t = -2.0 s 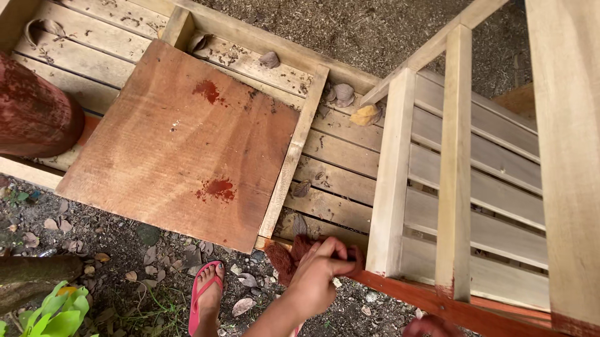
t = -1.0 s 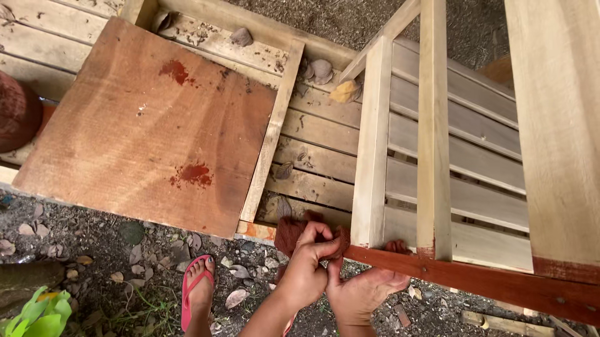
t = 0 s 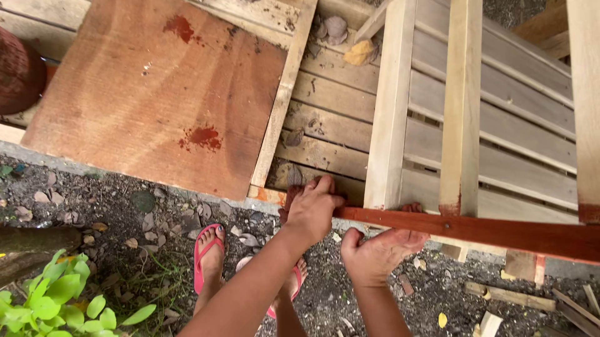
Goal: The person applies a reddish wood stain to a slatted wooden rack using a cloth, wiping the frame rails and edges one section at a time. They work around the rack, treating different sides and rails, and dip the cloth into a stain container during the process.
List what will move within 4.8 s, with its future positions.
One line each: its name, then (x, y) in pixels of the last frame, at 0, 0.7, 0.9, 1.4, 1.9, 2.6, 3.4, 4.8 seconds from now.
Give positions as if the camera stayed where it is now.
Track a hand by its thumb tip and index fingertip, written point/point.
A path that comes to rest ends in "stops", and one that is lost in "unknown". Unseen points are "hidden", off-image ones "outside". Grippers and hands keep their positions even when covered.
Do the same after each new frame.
reddish-brown staining cloth: (296, 199) (296, 199) (295, 199) (296, 203) (296, 199) (297, 201) (329, 225) (510, 253)
left hand: (325, 218)/(345, 205) (326, 212)/(345, 200) (328, 213)/(344, 205) (326, 223)/(328, 211) (327, 215)/(335, 196) (336, 213)/(343, 204) (368, 263)/(384, 221) (573, 263)/(560, 217)
right hand: (361, 230)/(408, 212) (359, 232)/(409, 217) (362, 235)/(409, 214) (361, 238)/(401, 217) (361, 231)/(405, 215) (367, 231)/(408, 211) (370, 225)/(406, 208) (491, 231)/(453, 193)

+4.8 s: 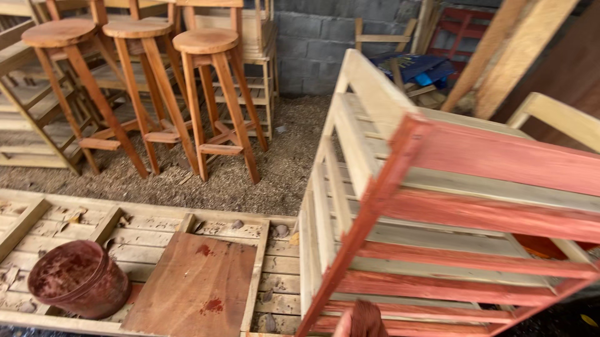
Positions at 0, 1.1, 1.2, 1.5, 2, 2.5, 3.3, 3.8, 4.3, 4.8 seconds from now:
reddish-brown staining cloth: (367, 320) (377, 299) (384, 304) (406, 329) (397, 331) (396, 316) (390, 273) (415, 279) (492, 294) (585, 307)
left hand: (378, 311)/(375, 293) (397, 312)/(381, 279) (400, 315)/(385, 283) (405, 309)/(382, 308) (384, 300)/(381, 291) (382, 291)/(381, 294) (312, 281)/(306, 275) (343, 296)/(348, 275) (414, 321)/(415, 278) (442, 335)/(444, 306)
right hand: (348, 309)/(343, 300) (422, 297)/(436, 274) (424, 302)/(436, 279) (410, 336)/(403, 298) (428, 327)/(420, 299) (393, 324)/(399, 298) (363, 278)/(354, 247) (393, 282)/(377, 249) (474, 296)/(452, 262) (565, 306)/(539, 272)

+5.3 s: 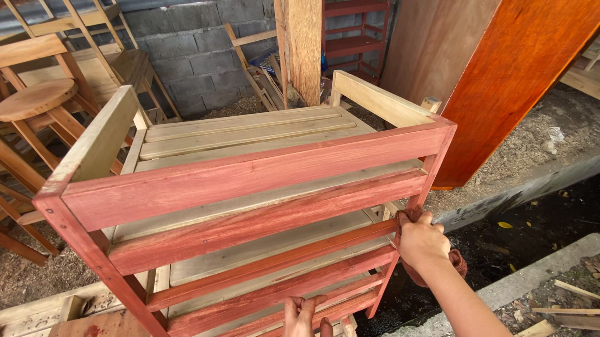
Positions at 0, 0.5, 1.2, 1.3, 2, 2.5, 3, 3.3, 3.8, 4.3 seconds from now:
reddish-brown staining cloth: (424, 243) (413, 284) (398, 284) (394, 287) (304, 330) (212, 329) (240, 326) outside (217, 334) (223, 336)
left hand: (317, 323)/(321, 299) (303, 329)/(306, 313) outside/(298, 328) outside/(297, 331) outside/(237, 329) outside/(172, 323) outside/(157, 320) outside/(149, 326) outside/(162, 325) (163, 336)/(161, 322)
right hand: (398, 236)/(401, 215) (403, 265)/(408, 246) (386, 266)/(391, 246) (381, 269)/(387, 249) (287, 314)/(293, 281) outside/(201, 314) (233, 326)/(229, 297) (221, 321)/(219, 290) (194, 334)/(197, 307) outside/(203, 317)

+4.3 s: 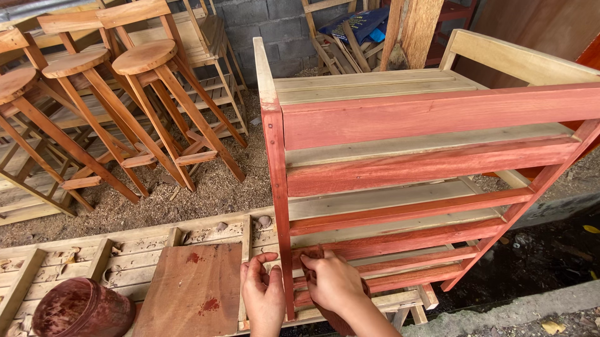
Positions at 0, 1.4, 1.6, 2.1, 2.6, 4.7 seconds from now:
reddish-brown staining cloth: (324, 279) (316, 308) (310, 313) (389, 290) (486, 282) (278, 313)
left hand: (277, 269)/(274, 257) (274, 300)/(273, 288) (282, 306)/(282, 295) (320, 299)/(321, 293) (359, 299)/(359, 293) (251, 317)/(262, 324)
right hand: (314, 285)/(305, 260) (307, 296)/(301, 277) (301, 304)/(295, 284) (388, 285)/(366, 268) (471, 274)/(460, 258) (297, 278)/(314, 276)

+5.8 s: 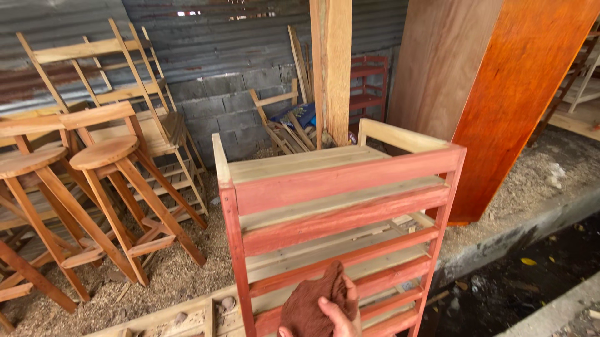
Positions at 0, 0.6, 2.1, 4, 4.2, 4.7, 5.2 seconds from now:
reddish-brown staining cloth: (315, 303) (301, 265) (244, 202) (449, 168) (431, 174) (319, 188) (223, 211)
left hand: (303, 299)/(285, 289) (299, 259)/(271, 253) (238, 274)/(228, 268) unknown
right hand: (314, 305)/(333, 269) (340, 250)/(321, 244) (225, 217)/(241, 189) (445, 161)/(470, 161) (425, 166)/(450, 165) (300, 193)/(329, 178) (203, 231)/(225, 198)

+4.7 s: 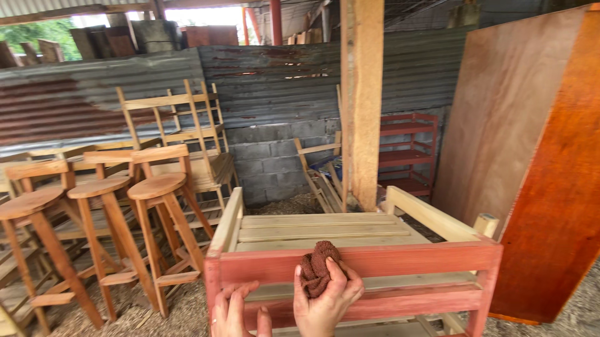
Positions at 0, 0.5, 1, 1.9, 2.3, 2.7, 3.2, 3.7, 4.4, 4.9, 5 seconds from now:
reddish-brown staining cloth: (319, 268) (214, 277) (292, 272) (519, 253) (498, 295) outside (494, 326) (366, 314) (439, 315) outside (482, 320)
left hand: (259, 310)/(252, 287) (180, 316)/(164, 290) (266, 310)/(255, 276) (423, 302)/(413, 267) (445, 320)/(434, 284) (443, 332)/(433, 294) outside/(395, 304) (331, 333)/(323, 301) (360, 332)/(352, 300) outside/(342, 305) outside/(327, 307)
right hand: (298, 269)/(330, 259) (192, 295)/(215, 265) (276, 289)/(289, 257) (499, 246)/(540, 236) (477, 301)/(509, 287) outside (486, 317)/(519, 311) (346, 316)/(372, 301) (422, 310)/(450, 298) (511, 318)/(549, 326) (484, 307)/(517, 311)

